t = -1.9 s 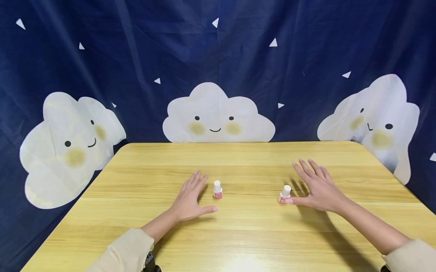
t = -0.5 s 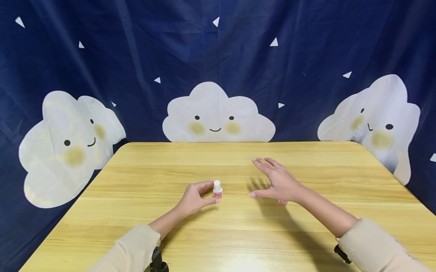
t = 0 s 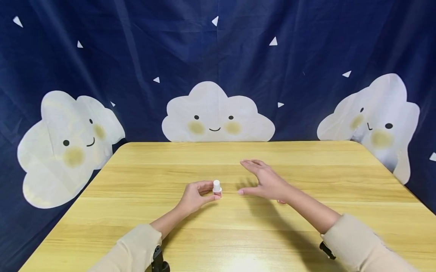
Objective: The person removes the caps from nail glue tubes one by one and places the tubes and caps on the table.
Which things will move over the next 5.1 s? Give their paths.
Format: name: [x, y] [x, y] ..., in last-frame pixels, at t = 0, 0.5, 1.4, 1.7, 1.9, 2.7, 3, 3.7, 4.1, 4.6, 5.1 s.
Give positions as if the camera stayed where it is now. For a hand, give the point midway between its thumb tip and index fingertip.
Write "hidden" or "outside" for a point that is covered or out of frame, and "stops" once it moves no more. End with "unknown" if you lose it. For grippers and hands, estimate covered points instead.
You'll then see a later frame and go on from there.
right hand: [238, 176] [231, 178] [221, 181] [217, 183] [215, 184] [213, 185] stops

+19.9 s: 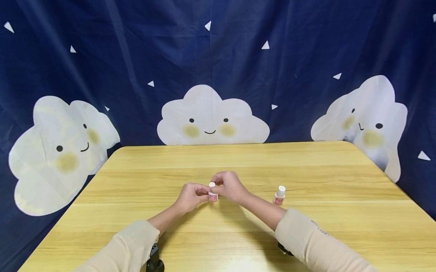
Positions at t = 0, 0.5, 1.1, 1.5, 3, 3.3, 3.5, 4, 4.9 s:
white glue cap with brush: [212, 186] [211, 186] [212, 185] [212, 184] [216, 182] [218, 182] [219, 183] [221, 186] [226, 187]
right hand: [208, 189] [208, 189] [209, 188] [208, 187] [213, 187] [214, 186] [215, 186] [218, 189] [223, 189]

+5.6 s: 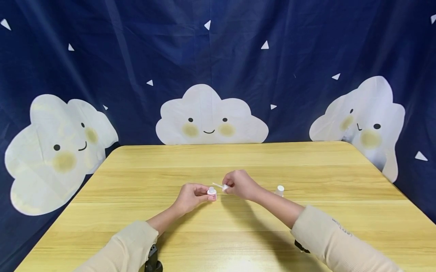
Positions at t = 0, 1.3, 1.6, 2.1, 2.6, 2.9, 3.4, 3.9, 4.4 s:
left hand: [213, 197] [213, 197] [213, 197] [213, 197] [213, 197] [213, 197] [213, 197] [213, 195] [209, 179]
right hand: [222, 190] [226, 192] [227, 193] [226, 196] [225, 197] [226, 197] [227, 197] [228, 196] [238, 181]

